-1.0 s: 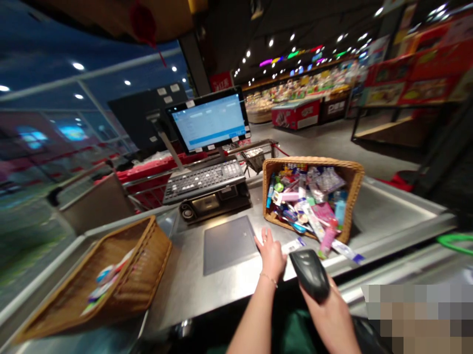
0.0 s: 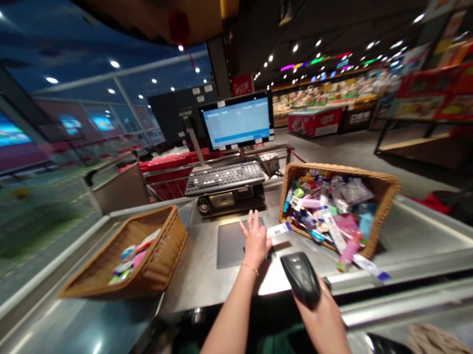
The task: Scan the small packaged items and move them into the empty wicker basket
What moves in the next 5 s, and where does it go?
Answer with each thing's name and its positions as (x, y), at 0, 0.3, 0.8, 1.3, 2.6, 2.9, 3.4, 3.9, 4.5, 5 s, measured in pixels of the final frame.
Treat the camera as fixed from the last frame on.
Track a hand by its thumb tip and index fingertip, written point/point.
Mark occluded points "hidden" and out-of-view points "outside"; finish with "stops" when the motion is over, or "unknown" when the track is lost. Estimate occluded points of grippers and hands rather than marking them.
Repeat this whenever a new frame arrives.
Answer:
black handheld barcode scanner: (302, 277) (291, 275) (280, 273) (272, 272) (253, 270) (249, 270) (241, 270) (235, 269) (229, 267) (221, 267)
slim white package with blue end: (278, 230) (268, 228) (261, 227) (256, 227) (241, 226) (238, 226) (233, 225) (226, 225) (219, 224) (213, 223)
left hand: (267, 238)/(267, 235) (257, 238)/(257, 235) (250, 238)/(250, 234) (246, 238)/(246, 235) (232, 238)/(232, 234) (230, 237)/(229, 234) (224, 237)/(224, 233) (217, 237)/(217, 234) (210, 235)/(210, 232) (204, 235)/(205, 232)
right hand: (296, 286)/(299, 271) (287, 285)/(291, 269) (282, 287)/(283, 261) (274, 285)/(273, 260) (259, 282)/(255, 258) (255, 283)/(250, 259) (248, 282)/(242, 260) (242, 282)/(236, 259) (236, 279)/(230, 256) (228, 278)/(223, 254)

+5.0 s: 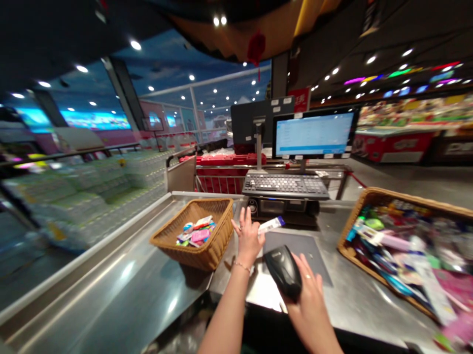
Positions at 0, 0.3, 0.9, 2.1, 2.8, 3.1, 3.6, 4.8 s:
black handheld barcode scanner: (283, 269) (280, 268) (271, 267) (255, 263) (245, 264) (244, 264) hidden (251, 264)
slim white package with blue end: (271, 224) (267, 223) (260, 221) (245, 218) (238, 218) (234, 218) (220, 221) hidden
left hand: (260, 233)/(261, 230) (257, 231)/(257, 228) (251, 230)/(251, 226) (236, 227)/(236, 223) (230, 228)/(229, 224) (225, 227)/(225, 223) (215, 226)/(215, 221) (228, 227)/(228, 219)
right hand: (290, 283)/(286, 258) (287, 283)/(281, 256) (278, 281)/(273, 254) (261, 276)/(255, 252) (252, 277)/(247, 253) (250, 279)/(244, 253) unknown

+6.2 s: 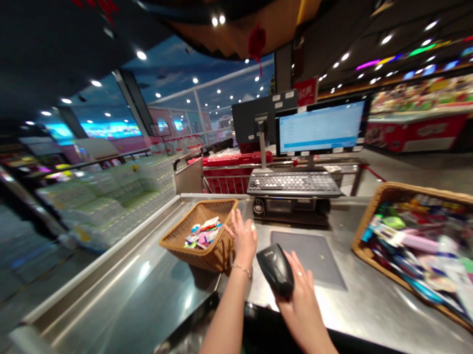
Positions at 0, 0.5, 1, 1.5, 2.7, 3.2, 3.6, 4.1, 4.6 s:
black handheld barcode scanner: (276, 269) (287, 270) (294, 272) (306, 275) (338, 282) (349, 286) (362, 294) (381, 302) (400, 312)
left hand: (252, 231)/(252, 223) (264, 232)/(263, 222) (271, 234)/(271, 224) (283, 236)/(282, 225) (311, 241)/(310, 228) (322, 244)/(321, 232) (334, 249)/(333, 237) (346, 252)/(345, 240) (361, 258)/(361, 246)
right hand: (282, 283)/(277, 256) (293, 283)/(289, 256) (299, 286)/(297, 259) (312, 289)/(309, 262) (344, 298)/(343, 268) (355, 305)/(355, 273) (370, 315)/(368, 279) (386, 320)/(389, 287) (399, 324)/(406, 295)

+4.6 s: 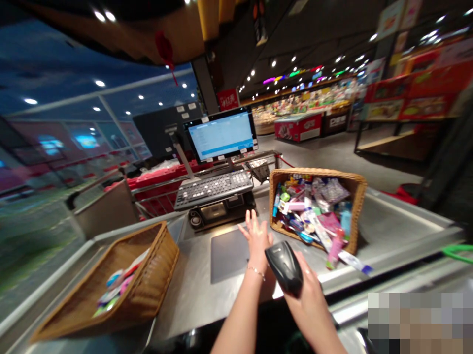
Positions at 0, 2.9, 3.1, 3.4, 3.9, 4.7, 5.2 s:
black handheld barcode scanner: (285, 266) (313, 271) (305, 275) (298, 276) (290, 279) (276, 280) (267, 279)
slim pink package: (336, 248) hidden (307, 237) (294, 233) (283, 229) (264, 230) (256, 229)
right hand: (284, 277)/(287, 252) (310, 280)/(315, 255) (304, 283)/(308, 261) (298, 285)/(300, 263) (290, 290)/(290, 266) (278, 292)/(276, 266) (273, 293)/(269, 266)

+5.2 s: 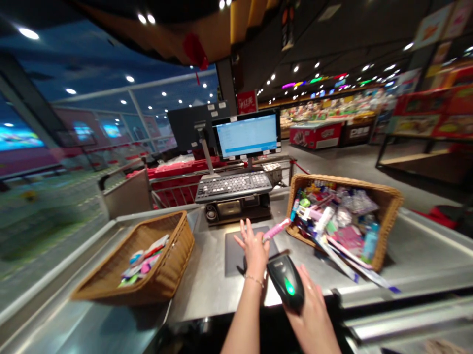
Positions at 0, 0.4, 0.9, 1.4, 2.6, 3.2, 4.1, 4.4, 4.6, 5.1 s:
black handheld barcode scanner: (286, 280) (275, 279) (262, 277) (253, 277) (233, 279) (224, 280) (207, 280) (202, 284) (199, 284) (195, 289)
slim pink package: (275, 230) (267, 228) (254, 226) (245, 225) (226, 228) (218, 227) (202, 227) (195, 228) (192, 228) (172, 234)
left hand: (266, 242)/(265, 239) (258, 242)/(257, 237) (245, 240)/(245, 236) (235, 240)/(236, 236) (216, 244)/(217, 240) (208, 244)/(209, 240) (192, 245)/(192, 241) (186, 246)/(185, 242) (182, 246)/(182, 242) (163, 251)/(163, 247)
right hand: (292, 294)/(288, 268) (282, 294)/(276, 266) (271, 294)/(263, 265) (263, 294)/(254, 265) (244, 295)/(233, 267) (235, 297)/(223, 268) (220, 296)/(207, 269) (215, 298)/(201, 271) (211, 299)/(198, 273) (208, 305)/(195, 276)

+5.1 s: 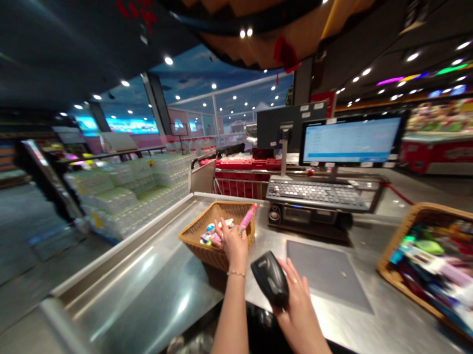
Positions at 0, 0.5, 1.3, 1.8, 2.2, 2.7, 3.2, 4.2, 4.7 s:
black handheld barcode scanner: (271, 278) (274, 279) (282, 281) (289, 282) (294, 283) (301, 283) (311, 287) (328, 293) (341, 300)
slim pink package: (248, 218) (240, 226) (227, 238) (227, 238) (227, 238) (227, 238) (227, 238) hidden hidden
left hand: (242, 230)/(241, 227) (246, 233)/(242, 225) (261, 237)/(257, 227) (268, 239)/(264, 230) (273, 240)/(269, 231) (281, 241)/(277, 231) (290, 243)/(287, 233) (305, 250)/(301, 239) (316, 255)/(313, 244)
right hand: (284, 301)/(271, 266) (285, 299)/(273, 267) (295, 305)/(283, 269) (300, 304)/(288, 271) (303, 301)/(293, 270) (315, 307)/(300, 271) (326, 313)/(312, 273) (342, 318)/(330, 279) (352, 322)/(343, 286)

